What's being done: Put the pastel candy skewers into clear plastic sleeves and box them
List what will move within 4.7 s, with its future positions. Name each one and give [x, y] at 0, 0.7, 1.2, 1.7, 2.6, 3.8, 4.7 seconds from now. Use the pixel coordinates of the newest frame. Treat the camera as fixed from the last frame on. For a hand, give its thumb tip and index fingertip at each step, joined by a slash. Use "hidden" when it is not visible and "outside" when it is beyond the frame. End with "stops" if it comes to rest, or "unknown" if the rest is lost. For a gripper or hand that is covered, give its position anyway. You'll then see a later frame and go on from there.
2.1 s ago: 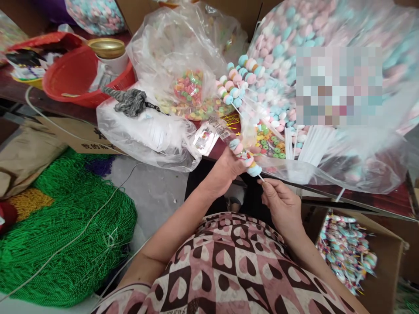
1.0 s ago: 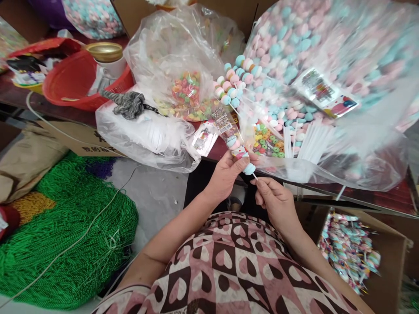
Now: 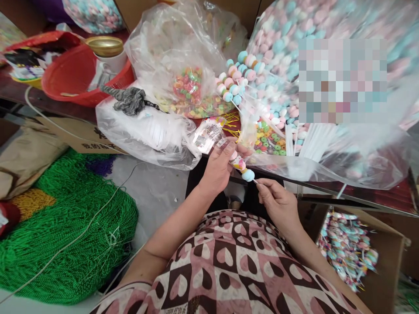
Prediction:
pastel candy skewer: [240, 166] [241, 156] [246, 168] [246, 169] [246, 167] [249, 165] [245, 157]
clear printed plastic sleeve: [223, 147] [231, 137] [247, 147] [266, 150] [252, 148] [251, 145] [247, 141]
left hand: [238, 141]/[237, 141] [242, 148]/[246, 153] [251, 161]/[253, 172] [253, 163]/[253, 160] [254, 164]/[254, 164] [252, 163]/[255, 164] [247, 149]/[237, 152]
right hand: [258, 183]/[254, 181] [256, 178]/[249, 178] [256, 163]/[250, 160] [256, 169]/[253, 172] [256, 161]/[253, 163] [259, 164]/[254, 163] [244, 178]/[242, 175]

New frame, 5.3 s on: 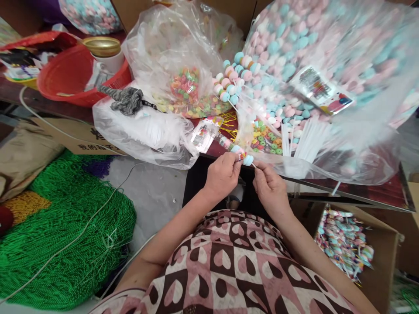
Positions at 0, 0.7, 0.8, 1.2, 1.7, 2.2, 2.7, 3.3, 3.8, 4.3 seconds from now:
pastel candy skewer: [239, 153] [234, 150] [235, 152] [243, 158] [242, 160] [243, 160] [249, 157] [254, 159] [250, 156] [249, 160]
clear printed plastic sleeve: [224, 141] [229, 136] [232, 140] [243, 142] [242, 145] [244, 145] [253, 148] [260, 150] [255, 144] [254, 152]
left hand: [240, 161]/[241, 164] [247, 159]/[247, 156] [246, 160]/[248, 157] [248, 167]/[250, 174] [247, 168]/[246, 176] [248, 167]/[249, 168] [250, 162]/[253, 157] [254, 168]/[250, 154] [252, 170]/[254, 160] [251, 166]/[250, 157]

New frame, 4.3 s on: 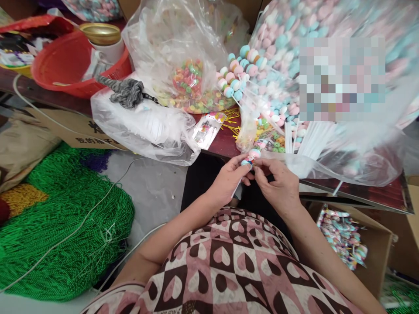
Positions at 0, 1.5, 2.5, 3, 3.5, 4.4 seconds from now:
left hand: [254, 164]/[252, 156] [258, 167]/[250, 166] [259, 168]/[257, 162] [256, 169]/[254, 160] [258, 169]/[252, 162] [256, 167]/[250, 171]
right hand: [258, 167]/[252, 162] [265, 172]/[260, 170] [260, 170]/[257, 172] [259, 172]/[256, 171] [260, 168]/[256, 167] [258, 172]/[259, 166]

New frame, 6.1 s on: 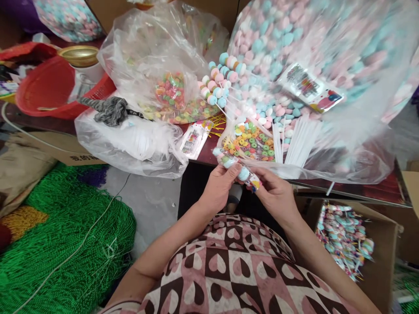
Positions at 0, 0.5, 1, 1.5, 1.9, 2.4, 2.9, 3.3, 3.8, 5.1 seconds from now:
pastel candy skewer: [234, 165] [227, 166] [232, 170] [231, 172] [221, 169] [223, 153] [227, 148] [215, 152] [228, 163] [174, 145]
clear printed plastic sleeve: [236, 167] [230, 167] [234, 171] [234, 174] [226, 171] [223, 153] [228, 151] [215, 152] [228, 163] [174, 145]
left hand: [239, 162]/[238, 164] [233, 162]/[228, 161] [238, 169]/[234, 165] [234, 170]/[230, 164] [223, 163]/[221, 160] [239, 173]/[243, 178] [226, 169]/[236, 166] [235, 166]/[241, 160] [235, 187]/[238, 202] [178, 156]/[188, 165]
right hand: [250, 179]/[246, 170] [269, 175]/[262, 173] [255, 186]/[253, 186] [252, 187]/[250, 173] [257, 186]/[247, 185] [247, 190]/[239, 193] [245, 186]/[239, 191] [236, 189]/[231, 195] [254, 169]/[242, 158] [220, 134]/[222, 136]

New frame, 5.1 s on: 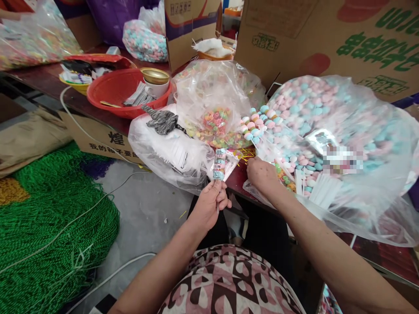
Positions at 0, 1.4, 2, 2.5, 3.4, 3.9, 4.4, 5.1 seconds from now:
pastel candy skewer: [220, 166] [228, 159] [241, 152] [240, 153] [248, 154] [287, 184] [286, 180] [265, 161]
clear printed plastic sleeve: [220, 166] [228, 159] [241, 152] [240, 153] [248, 154] [287, 184] [286, 180] [265, 161]
gold twist tie: hidden [263, 156] [253, 165] [261, 177] [246, 177] [265, 199] [266, 198] [257, 180]
left hand: [224, 177]/[225, 187] [232, 170]/[232, 180] [245, 162]/[243, 170] [242, 166]/[237, 172] [246, 168]/[244, 180] [271, 195]/[262, 213] [270, 190]/[261, 209] [260, 171]/[255, 186]
right hand: [250, 165]/[248, 166] [262, 159]/[262, 159] [250, 165]/[250, 165] [254, 171]/[249, 171] [249, 179]/[246, 178] [269, 201]/[256, 184] [270, 197]/[259, 197] [261, 180]/[257, 184]

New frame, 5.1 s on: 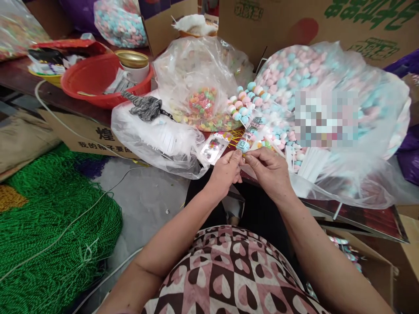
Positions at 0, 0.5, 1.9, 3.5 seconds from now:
pastel candy skewer: [249, 136] [237, 137] [251, 148] hidden
clear printed plastic sleeve: [249, 136] [237, 139] [253, 150] hidden
gold twist tie: [243, 156] [244, 155] [269, 164] hidden
left hand: [244, 146]/[242, 162] [224, 123]/[250, 132] [268, 159]/[272, 148] [213, 142]/[211, 140]
right hand: [247, 156]/[243, 160] [251, 151]/[247, 158] [272, 161]/[270, 172] unknown

